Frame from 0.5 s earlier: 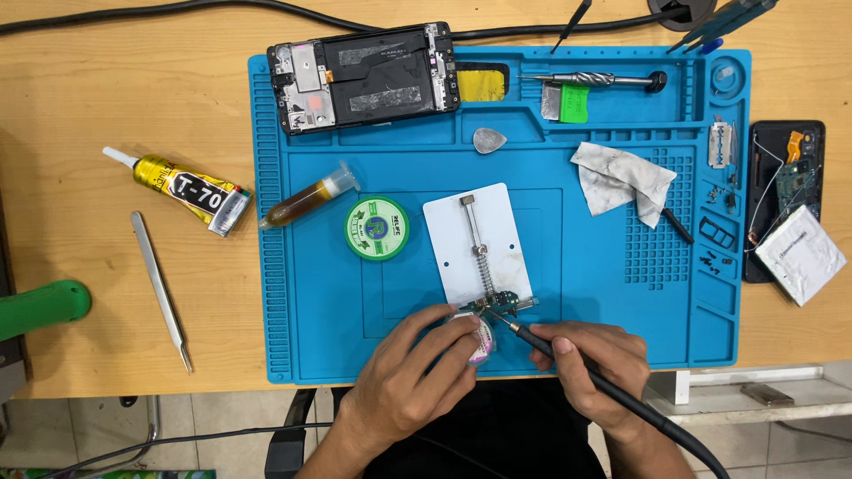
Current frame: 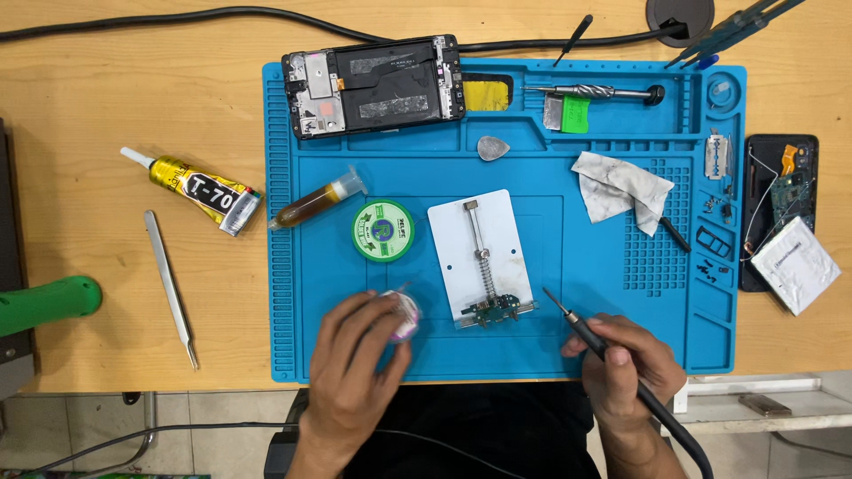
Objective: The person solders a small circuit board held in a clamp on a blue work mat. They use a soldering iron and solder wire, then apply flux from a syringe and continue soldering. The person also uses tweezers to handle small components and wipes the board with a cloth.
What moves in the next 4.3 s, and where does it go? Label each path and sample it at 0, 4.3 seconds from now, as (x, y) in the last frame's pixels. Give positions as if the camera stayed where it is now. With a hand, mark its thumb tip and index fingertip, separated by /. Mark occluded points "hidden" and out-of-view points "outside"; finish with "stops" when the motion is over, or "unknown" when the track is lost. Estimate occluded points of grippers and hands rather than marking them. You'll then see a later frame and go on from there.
small round pink and white spool: (398, 315) (363, 297)
left hand: (413, 330)/(402, 315) outside
right hand: (612, 347)/(592, 324) (630, 240)/(626, 204)

